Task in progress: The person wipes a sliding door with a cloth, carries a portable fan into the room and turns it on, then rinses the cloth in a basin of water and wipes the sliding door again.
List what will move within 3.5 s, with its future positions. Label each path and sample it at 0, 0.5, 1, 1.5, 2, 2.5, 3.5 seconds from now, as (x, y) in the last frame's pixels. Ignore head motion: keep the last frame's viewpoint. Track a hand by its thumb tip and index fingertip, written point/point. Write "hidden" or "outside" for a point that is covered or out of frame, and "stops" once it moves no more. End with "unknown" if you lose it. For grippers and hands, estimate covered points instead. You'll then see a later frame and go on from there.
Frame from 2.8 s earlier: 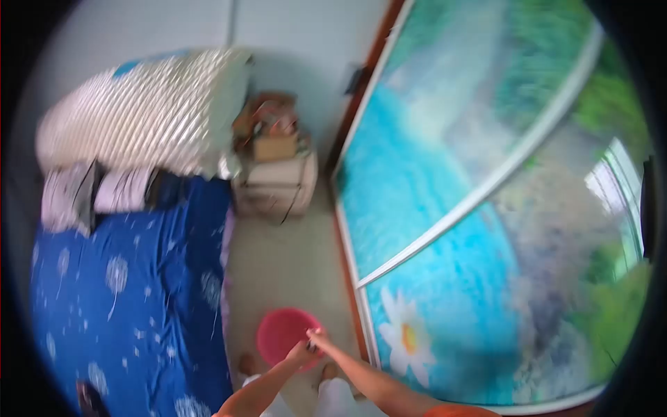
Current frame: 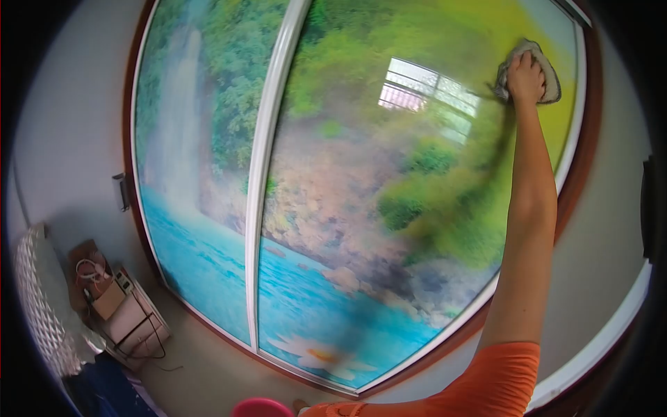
gray-beige cleaning cloth: hidden hidden (496, 61) (423, 164) (477, 123) (484, 137) (393, 157)

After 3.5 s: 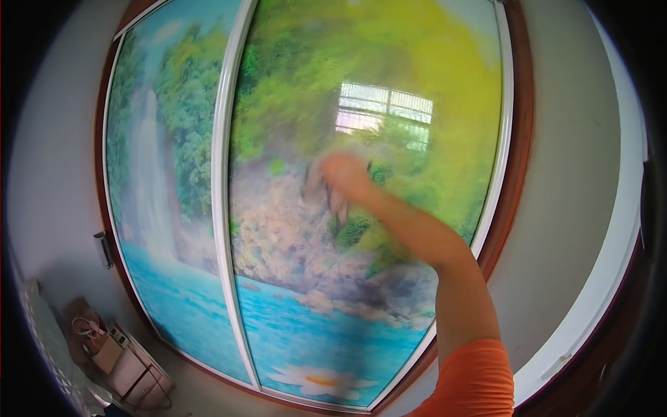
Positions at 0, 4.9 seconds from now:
gray-beige cleaning cloth: (331, 181) (504, 73)
left hand: (264, 373)/(263, 371) (320, 333)/(316, 335)
right hand: (332, 175)/(332, 172) (485, 66)/(491, 69)

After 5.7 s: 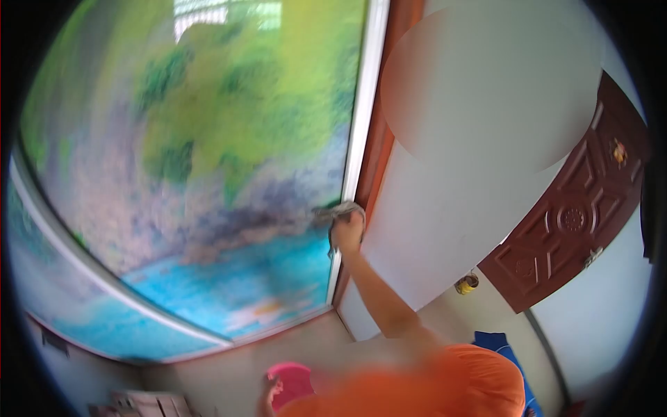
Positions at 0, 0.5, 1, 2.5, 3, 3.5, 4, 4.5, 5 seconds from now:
gray-beige cleaning cloth: (342, 217) (367, 297) (492, 316) (513, 276) (504, 256) (488, 197) (469, 157) (493, 159) (509, 156)
yellow can with wire handle: (466, 283) (466, 283) (466, 283) (466, 283) (463, 273) (443, 205) (444, 157) (480, 150) (502, 147)
left hand: (279, 376)/(277, 377) (320, 335)/(324, 331) (483, 313)/(481, 311) (471, 280)/(473, 283) (461, 272)/(461, 274) (444, 202)/(445, 204) (443, 152)/(443, 154) (478, 140)/(478, 141) (501, 138)/(501, 138)
right hand: (338, 218)/(340, 207) (376, 276)/(368, 283) (498, 303)/(493, 297) (515, 275)/(514, 275) (505, 255)/(504, 254) (488, 194)/(488, 194) (470, 155)/(471, 155) (496, 158)/(494, 157) (512, 156)/(512, 156)

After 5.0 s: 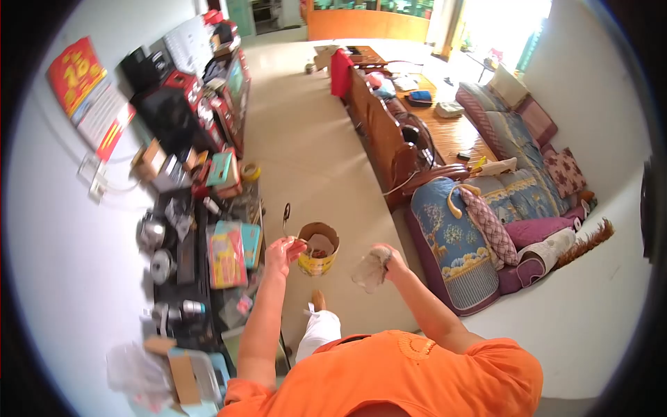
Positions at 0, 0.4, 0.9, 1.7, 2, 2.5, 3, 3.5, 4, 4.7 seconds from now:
gray-beige cleaning cloth: (371, 268) (387, 186) (328, 94) (310, 52) (292, 44) (291, 32) (290, 29) (295, 37) (298, 48) (302, 48)
yellow can with wire handle: (317, 248) (316, 157) (301, 87) (293, 43) (288, 37) (290, 31) (293, 30) (295, 38) (308, 52) (309, 55)
left hand: (290, 240)/(293, 241) (299, 136)/(301, 136) (285, 78)/(287, 78) (283, 39)/(284, 39) (280, 33)/(281, 34) (286, 29)/(287, 29) (288, 29)/(288, 29) (294, 38)/(293, 38) (302, 51)/(303, 52) (301, 54)/(300, 56)
right hand: (376, 248)/(372, 247) (393, 175)/(390, 177) (328, 87)/(330, 91) (309, 50)/(310, 49) (291, 44)/(291, 43) (291, 31)/(292, 31) (290, 28)/(291, 29) (295, 36)/(294, 38) (296, 47)/(295, 47) (301, 47)/(300, 48)

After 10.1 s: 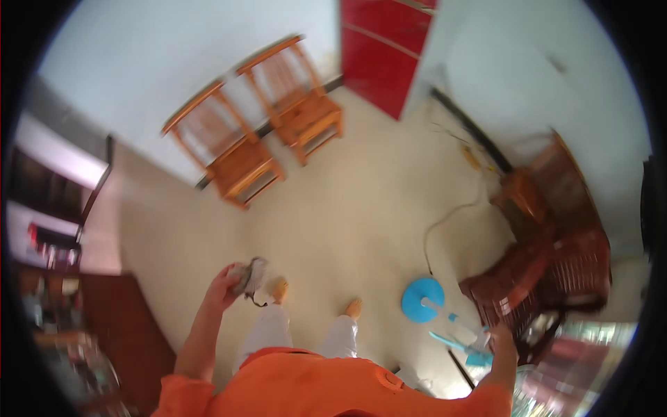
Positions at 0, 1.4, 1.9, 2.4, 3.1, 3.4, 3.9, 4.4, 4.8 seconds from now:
gray-beige cleaning cloth: (250, 278) (97, 313) (72, 289) (60, 248) (53, 262) (53, 279) (51, 299) (55, 316) (51, 324)
blue portable pedestal fan: (450, 323) (214, 253) (146, 210) (100, 202) (75, 220) (70, 237) (62, 262) (60, 283) (56, 295)
left hand: (237, 277)/(239, 264) (93, 317)/(94, 316) (69, 290)/(69, 287) (58, 251)/(59, 249) (51, 266)/(52, 265) (52, 283)/(53, 282) (50, 302)/(51, 302) (55, 321)/(56, 320) (51, 326)/(51, 326)
right hand: (487, 327)/(492, 317) (192, 242)/(199, 242) (125, 193)/(128, 192) (80, 192)/(82, 191) (59, 212)/(61, 212) (55, 232)/(56, 230) (49, 257)/(50, 257) (47, 281)/(48, 280) (45, 293)/(46, 292)

